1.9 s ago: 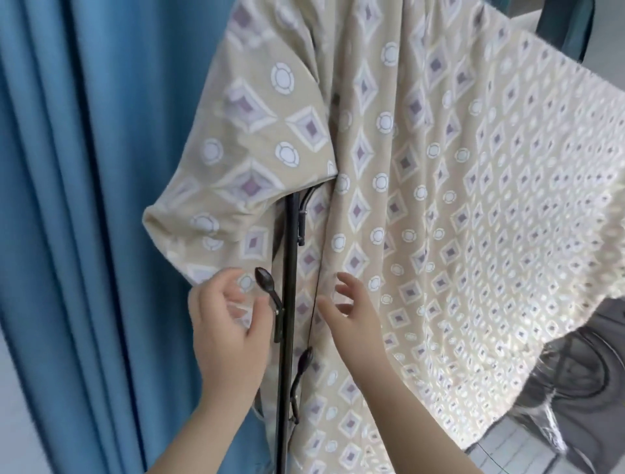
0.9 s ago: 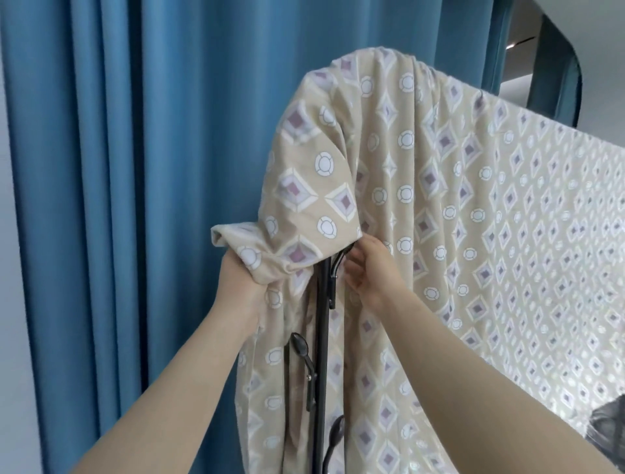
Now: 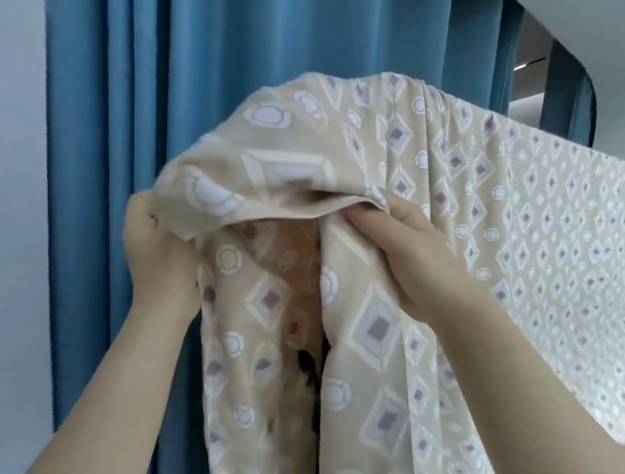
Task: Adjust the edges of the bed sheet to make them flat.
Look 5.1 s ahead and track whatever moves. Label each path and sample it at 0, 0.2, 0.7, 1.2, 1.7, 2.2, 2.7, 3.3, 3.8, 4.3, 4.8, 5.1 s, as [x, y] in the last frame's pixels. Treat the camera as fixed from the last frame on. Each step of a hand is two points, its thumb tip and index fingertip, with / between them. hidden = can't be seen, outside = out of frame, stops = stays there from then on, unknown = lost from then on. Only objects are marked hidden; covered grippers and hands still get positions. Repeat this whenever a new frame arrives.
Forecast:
beige diamond-patterned bed sheet: [410, 264] [402, 266] [385, 266] [352, 277] [334, 275] [307, 261] [279, 248] [345, 245] [423, 244] [398, 202] [406, 199] [404, 202]
left hand: [185, 197]/[179, 216] [264, 264]/[236, 214] [193, 227]/[196, 228] [112, 271]/[112, 271] [118, 231]/[57, 178] [36, 202]/[20, 183] outside [186, 143]/[190, 116] [346, 107]/[337, 101] [389, 64]/[381, 91] [424, 81]/[422, 90] [444, 87]/[435, 97]
right hand: [341, 207]/[322, 208] [293, 232]/[283, 234] [277, 254]/[290, 246] [205, 317]/[213, 326] [209, 272]/[203, 274] [136, 289]/[130, 278] outside [224, 158]/[218, 162] [382, 121]/[372, 118] [417, 79]/[403, 84] [451, 82]/[437, 93] [465, 96]/[458, 111]

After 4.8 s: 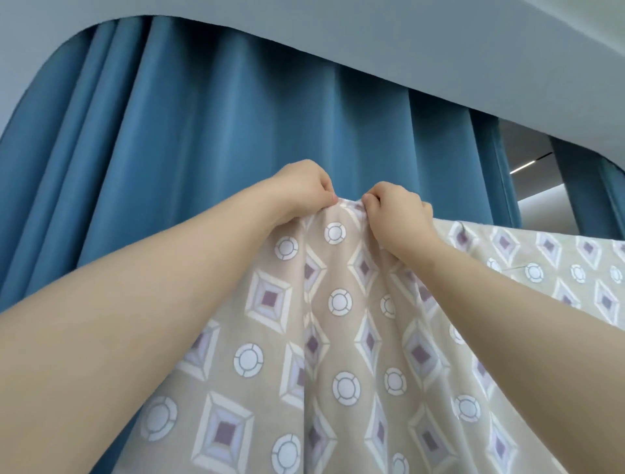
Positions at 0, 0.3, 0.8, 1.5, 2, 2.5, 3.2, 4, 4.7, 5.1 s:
beige diamond-patterned bed sheet: [371, 342] [377, 344] [359, 338] [421, 356] [432, 427] outside outside outside outside outside
left hand: [336, 194]/[336, 204] [368, 196]/[365, 209] [316, 181]/[304, 205] [389, 205]/[354, 205] [418, 375]/[399, 345] outside/[446, 460] outside unknown
right hand: [377, 190]/[369, 204] [406, 202]/[405, 220] [388, 180]/[376, 176] [478, 215]/[465, 224] [489, 354]/[492, 315] [528, 449]/[514, 392] outside unknown

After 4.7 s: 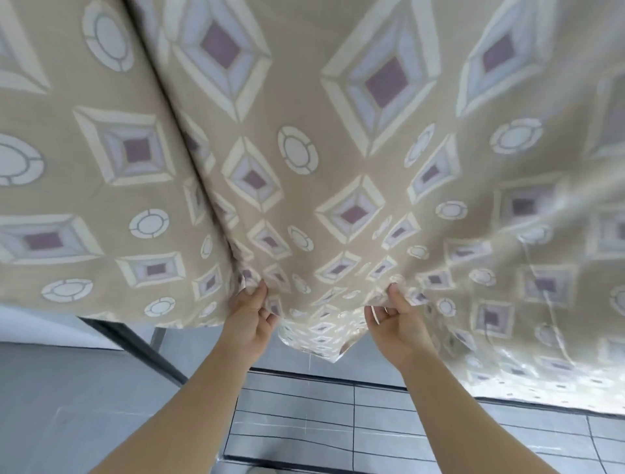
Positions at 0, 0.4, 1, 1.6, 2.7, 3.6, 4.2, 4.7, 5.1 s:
beige diamond-patterned bed sheet: [322, 186] [333, 200] [333, 225] [318, 220] [459, 235] [468, 244] [478, 260] [471, 262] [523, 267]
left hand: [269, 284]/[265, 280] [272, 268]/[275, 276] [271, 263]/[276, 257] [275, 283]/[277, 278] [402, 321]/[390, 310] [397, 318]/[396, 315] [387, 318]/[384, 319] [426, 316]/[431, 322] [490, 361]/[496, 369]
right hand: [384, 284]/[385, 285] [383, 283]/[383, 280] [374, 278]/[370, 264] [362, 291]/[361, 285] [513, 350]/[505, 337] [461, 349]/[464, 341] [491, 369]/[499, 376] [478, 343]/[482, 340] [515, 390]/[508, 388]

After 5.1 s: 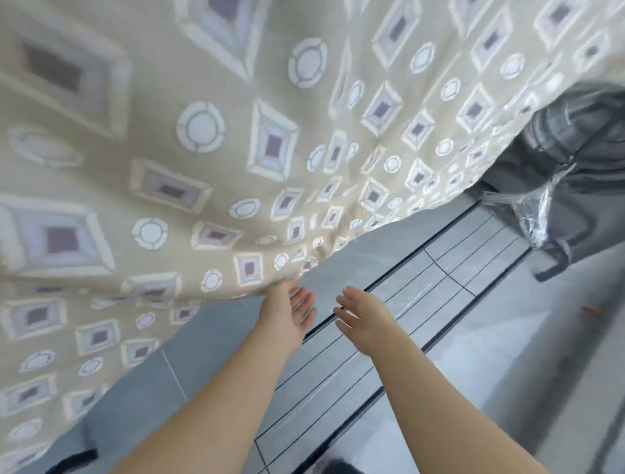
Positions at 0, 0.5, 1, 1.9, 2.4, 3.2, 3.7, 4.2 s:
beige diamond-patterned bed sheet: [254, 156] [312, 73] [312, 73] [312, 73] [315, 95] [286, 95] [282, 101] [311, 63]
left hand: [297, 282]/[304, 285] [444, 136]/[451, 133] [562, 7]/outside [532, 125]/[545, 119] [440, 163]/[446, 157] [415, 163]/[414, 159] [396, 194]/[388, 193] [422, 182]/[418, 182]
right hand: [341, 289]/[338, 290] [486, 220]/[487, 208] outside [590, 106]/[589, 101] [490, 131]/[493, 127] [471, 120]/[471, 126] [450, 169]/[453, 176] [499, 145]/[494, 143]

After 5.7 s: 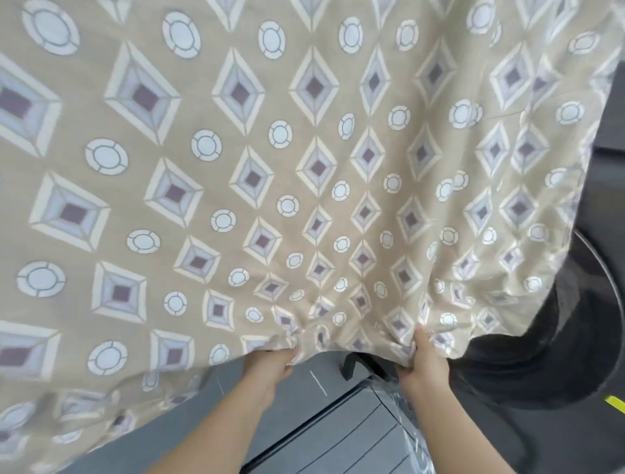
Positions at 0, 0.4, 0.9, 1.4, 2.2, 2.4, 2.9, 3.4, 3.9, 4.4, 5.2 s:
beige diamond-patterned bed sheet: [293, 186] [281, 205] [288, 207] [282, 207] [246, 235] [246, 207] outside outside outside outside outside
left hand: [298, 351]/[286, 340] [304, 361]/[295, 353] [297, 354]/[296, 357] [278, 371]/[283, 377] [276, 344]/[284, 356] [278, 331]/[285, 336] outside unknown
right hand: [410, 322]/[406, 327] [384, 328]/[378, 329] [354, 345]/[353, 337] [352, 348]/[352, 349] [284, 350]/[281, 351] [289, 338]/[284, 340] outside outside unknown

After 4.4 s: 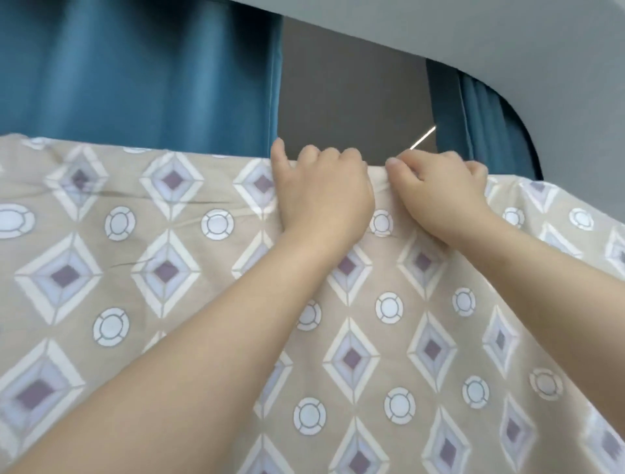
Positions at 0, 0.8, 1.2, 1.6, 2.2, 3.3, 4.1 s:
beige diamond-patterned bed sheet: [322, 313] [289, 299] [381, 311] [402, 314] [414, 316] [340, 285] [43, 305]
left hand: [350, 160]/[346, 166] [428, 150]/[424, 155] [470, 167]/[447, 173] [470, 168]/[444, 178] [477, 170]/[466, 171] [401, 142]/[402, 152] outside
right hand: [395, 154]/[387, 174] [457, 148]/[440, 162] [488, 169]/[469, 183] [495, 185]/[474, 190] [530, 182]/[514, 189] [424, 141]/[398, 151] [1, 121]/[10, 143]

